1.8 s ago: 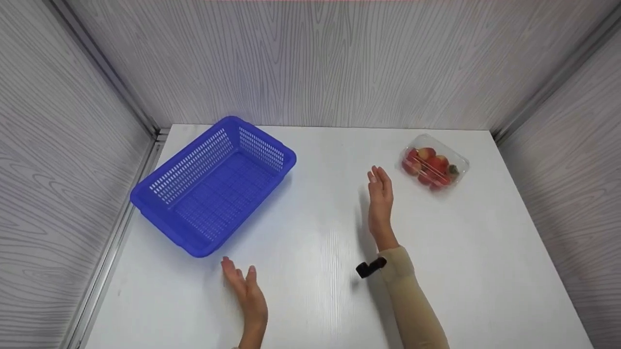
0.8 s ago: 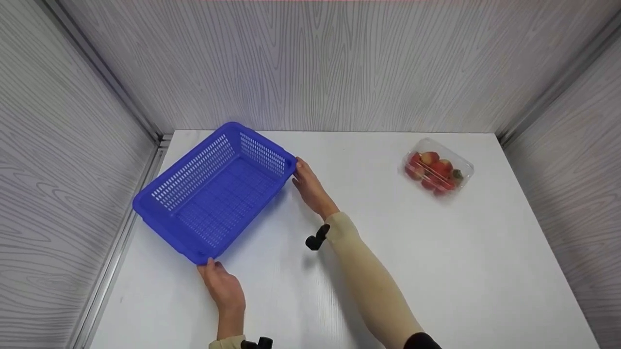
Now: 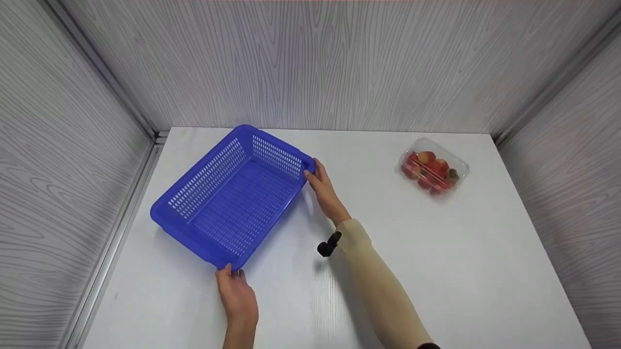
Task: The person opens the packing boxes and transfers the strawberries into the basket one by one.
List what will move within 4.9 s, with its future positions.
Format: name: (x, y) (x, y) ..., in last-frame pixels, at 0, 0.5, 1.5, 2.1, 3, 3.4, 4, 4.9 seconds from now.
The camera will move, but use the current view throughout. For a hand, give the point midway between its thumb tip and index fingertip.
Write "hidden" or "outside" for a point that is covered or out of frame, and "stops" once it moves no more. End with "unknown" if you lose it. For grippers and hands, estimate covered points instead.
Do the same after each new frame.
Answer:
blue plastic basket: (235, 198) (249, 205) (287, 221) (293, 222) stops
clear clamshell strawberry box: (433, 169) (433, 169) (433, 169) (433, 169) (433, 169) (433, 169) (434, 167) (427, 186)
red and yellow strawberry: (426, 157) (426, 157) (426, 157) (426, 157) (426, 157) (426, 157) (426, 157) (418, 176)
red strawberry: (438, 168) (438, 168) (438, 168) (438, 168) (438, 168) (438, 168) (438, 168) (431, 186)
left hand: (223, 253) (241, 264) (295, 279) (308, 281) (295, 282) stops
right hand: (306, 160) (319, 162) unknown

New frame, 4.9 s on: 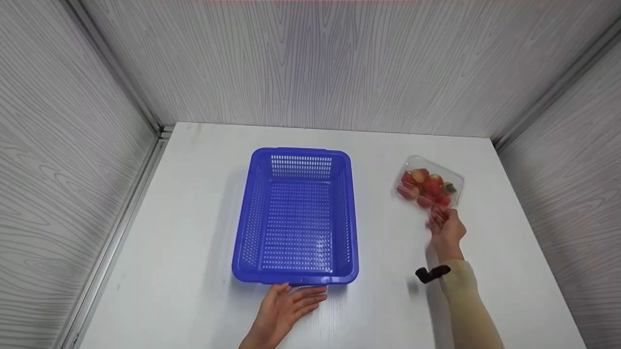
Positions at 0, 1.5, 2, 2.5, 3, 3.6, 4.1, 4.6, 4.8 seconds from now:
clear clamshell strawberry box: (429, 185) (419, 224) stops
red and yellow strawberry: (420, 175) (406, 215) stops
red strawberry: (433, 186) (423, 223) stops
left hand: (299, 277) (362, 292) (384, 245) (388, 237) (389, 234) (390, 234) (390, 237) stops
right hand: (437, 202) (451, 237) (391, 232) (387, 235) (390, 232) (400, 222) (405, 192) (392, 154) (386, 152)

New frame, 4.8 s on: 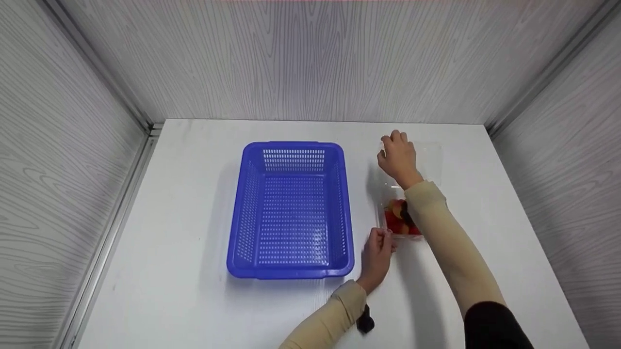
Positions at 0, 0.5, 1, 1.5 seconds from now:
right hand: (378, 142) (368, 153) (367, 151) (390, 118)

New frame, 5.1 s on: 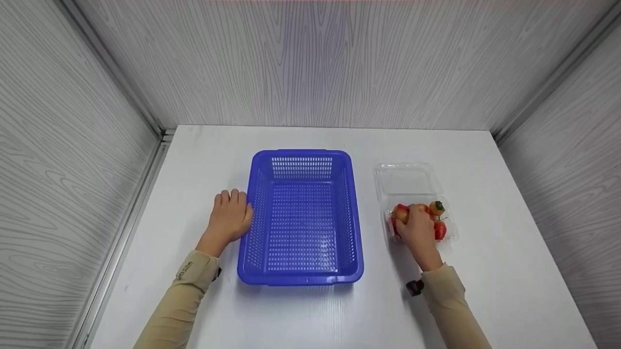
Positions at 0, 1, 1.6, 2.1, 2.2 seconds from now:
red and yellow strawberry: (402, 212) (397, 203) (359, 170) (321, 161) (314, 162)
right hand: (398, 211) (391, 198) (353, 166) (317, 157) (310, 159)

